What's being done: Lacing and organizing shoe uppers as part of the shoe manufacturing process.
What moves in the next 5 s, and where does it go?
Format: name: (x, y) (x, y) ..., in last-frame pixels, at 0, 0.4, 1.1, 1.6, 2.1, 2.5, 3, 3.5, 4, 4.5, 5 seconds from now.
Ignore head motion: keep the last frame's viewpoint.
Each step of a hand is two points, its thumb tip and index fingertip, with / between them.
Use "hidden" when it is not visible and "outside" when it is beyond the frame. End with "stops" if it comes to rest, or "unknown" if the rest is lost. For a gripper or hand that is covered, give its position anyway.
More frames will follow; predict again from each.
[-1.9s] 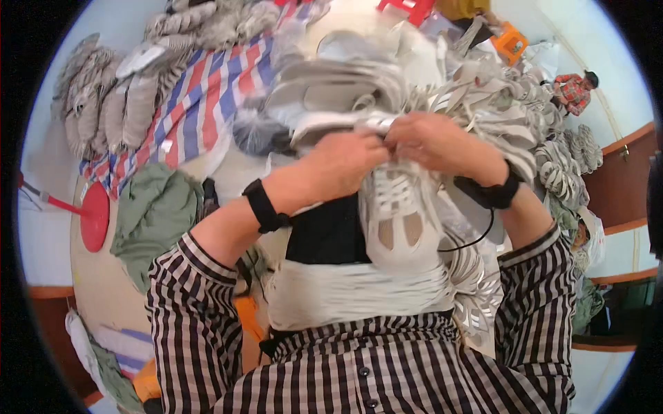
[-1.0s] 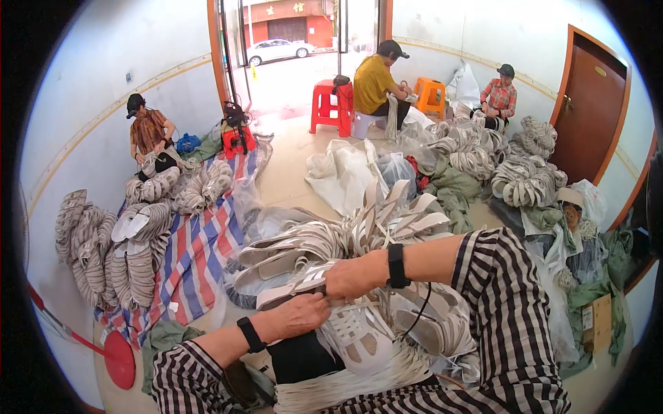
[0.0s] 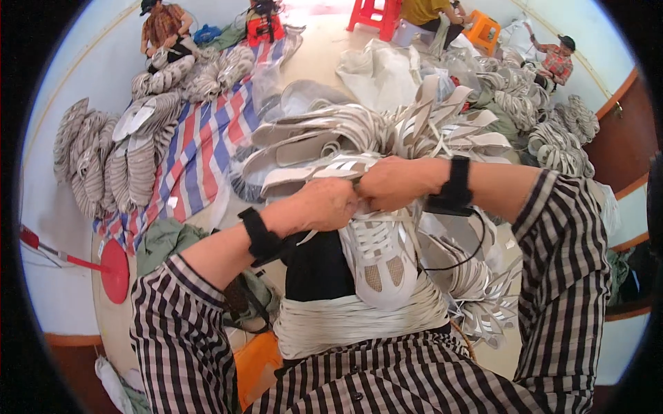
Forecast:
white and beige shoe upper: (379, 252) (379, 256) (378, 255) (386, 274) (379, 265) (379, 246) (380, 245) (380, 245) (374, 243) stops
flat white shoelace: (372, 234) (370, 238) (371, 234) (390, 291) (357, 216) (371, 218) (373, 216) (374, 218) (366, 212) (359, 210) (360, 209)
left hand: (346, 208)/(342, 210) (345, 208)/(341, 207) (360, 216)/(358, 211) (425, 363)/(438, 355) outside/(471, 11) (337, 205)/(344, 186) (347, 192)/(358, 179) (352, 191)/(349, 185) (318, 207)/(315, 207) (245, 206)/(242, 206) (231, 209)/(230, 207)
right hand: (374, 209)/(377, 200) (363, 197)/(365, 189) (361, 190)/(365, 186) (206, 308)/(193, 297) (384, 211)/(371, 202) (406, 205)/(401, 197) (414, 195)/(412, 181) (419, 212)/(423, 204) (400, 158)/(402, 173) (382, 195)/(382, 196) (380, 206)/(387, 203)

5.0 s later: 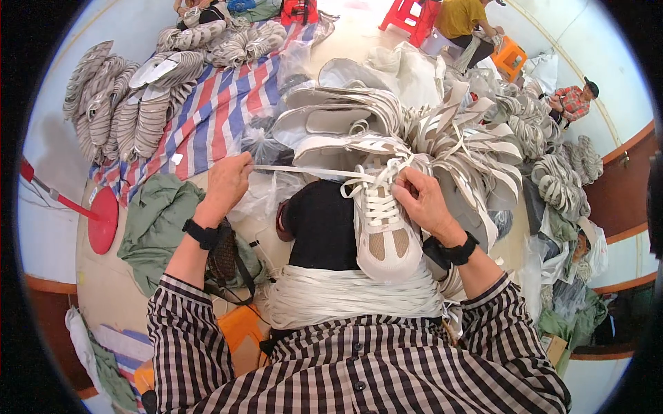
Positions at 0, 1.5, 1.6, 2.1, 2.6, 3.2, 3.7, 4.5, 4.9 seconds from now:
white and beige shoe upper: (385, 219) (393, 220) (393, 220) (393, 220) (393, 220) (393, 220) (393, 220) (396, 227) (395, 228)
flat white shoelace: (378, 188) (391, 193) (392, 192) (391, 191) (388, 188) (388, 188) (384, 190) (390, 199) (390, 203)
left hand: (248, 166)/(247, 165) (369, 184)/(373, 174) (371, 190)/(377, 179) (366, 185)/(373, 173) (331, 184)/(335, 176) (215, 194)/(215, 196) (206, 211)/(206, 211) (312, 191)/(324, 187) (348, 188)/(356, 185)
right hand: (398, 188)/(404, 187) (431, 165)/(431, 160) (440, 161)/(440, 156) (458, 159)/(459, 149) (518, 151)/(509, 135) (578, 159)/(576, 152) (452, 214)/(457, 208) (412, 171)/(416, 167) (412, 174)/(416, 169)

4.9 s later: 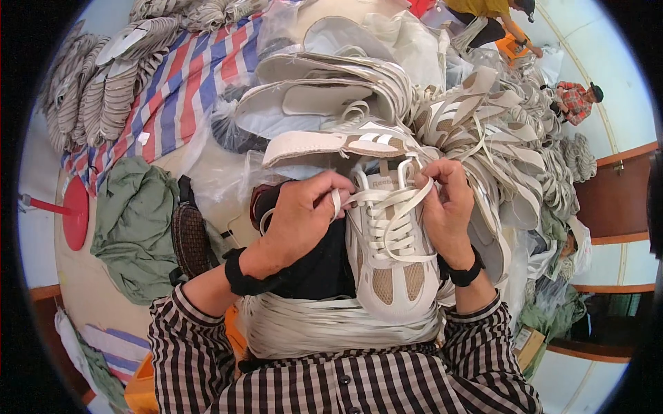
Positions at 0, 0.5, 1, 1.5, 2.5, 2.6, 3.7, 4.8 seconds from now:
left hand: (336, 193)/(346, 188) (337, 200)/(344, 198) (348, 195)/(352, 193) (353, 185)/(356, 184) (353, 186)/(352, 188) (351, 185)/(351, 188) (337, 196)/(338, 195) (349, 181)/(353, 170)
right hand: (420, 178)/(427, 172) (420, 190)/(427, 183) (422, 183)/(417, 173) (417, 181)/(408, 169) (436, 164)/(431, 154) (424, 159)/(419, 153) (525, 127)/(525, 125) (420, 165)/(422, 158)

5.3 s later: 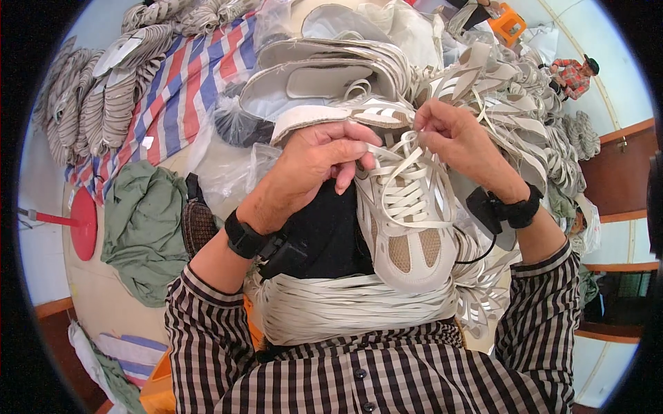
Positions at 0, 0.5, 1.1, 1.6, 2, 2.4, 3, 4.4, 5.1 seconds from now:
left hand: (363, 145)/(374, 143) (360, 159)/(370, 153) (345, 150)/(358, 135) (362, 182)/(373, 172) (366, 180)/(364, 174) (374, 202)/(368, 191) (352, 165)/(357, 152) (365, 178)/(369, 173) (349, 161)/(359, 150)
right hand: (425, 137)/(424, 131) (441, 121)/(441, 117) (450, 119)/(449, 117) (448, 123)/(446, 121) (463, 139)/(463, 133) (464, 154)/(464, 145) (451, 147)/(451, 139) (471, 121)/(471, 116) (464, 137)/(456, 119)

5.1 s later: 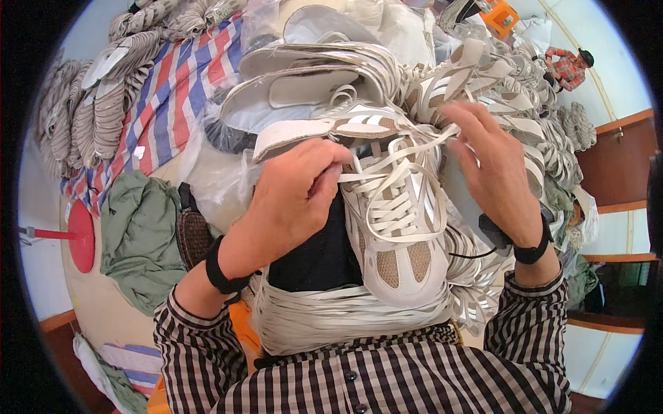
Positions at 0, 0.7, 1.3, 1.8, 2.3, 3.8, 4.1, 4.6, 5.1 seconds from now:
flat white shoelace: (394, 194) (394, 203) (391, 201) (389, 204) (386, 196) (387, 218) (387, 211) (394, 179) (389, 199)
left hand: (335, 176)/(346, 164) (382, 173)/(382, 166) (384, 164)/(391, 160) (385, 166)/(383, 162) (164, 218)/(160, 217) (201, 47)/(202, 52) (163, 140)/(165, 140) (197, 193)/(197, 183) (359, 192)/(368, 169)
right hand: (458, 144)/(450, 125) (418, 159)/(415, 150) (410, 159)/(413, 161) (409, 158)/(412, 166) (421, 125)/(410, 156) (384, 154)/(382, 147) (429, 160)/(421, 155) (499, 84)/(501, 69) (415, 180)/(406, 163)

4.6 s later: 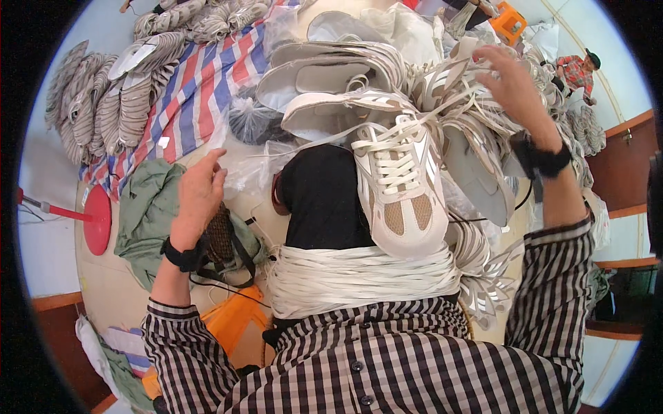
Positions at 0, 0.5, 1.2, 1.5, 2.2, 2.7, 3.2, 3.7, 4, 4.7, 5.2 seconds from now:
flat white shoelace: (395, 155) (388, 165) (388, 166) (389, 160) (390, 161) (392, 166) (393, 170) (390, 164) (390, 164) (388, 161) (386, 159)
left hand: (222, 167)/(221, 159) (362, 159)/(369, 138) (358, 164)/(361, 152) (342, 161)/(352, 148) (347, 151)/(361, 137) (365, 145)/(363, 141) (370, 149)/(368, 135) (368, 148)/(364, 147) (366, 138)/(364, 139) (355, 141)/(357, 135) (300, 157)/(303, 131)
right hand: (479, 67)/(479, 54) (410, 149)/(401, 135) (415, 153)/(414, 143) (419, 138)/(414, 128) (418, 156)/(414, 144) (402, 135)/(401, 128) (401, 145)/(406, 136) (400, 135)/(401, 133) (404, 139)/(405, 139) (405, 124)/(405, 126) (431, 147)/(422, 132)

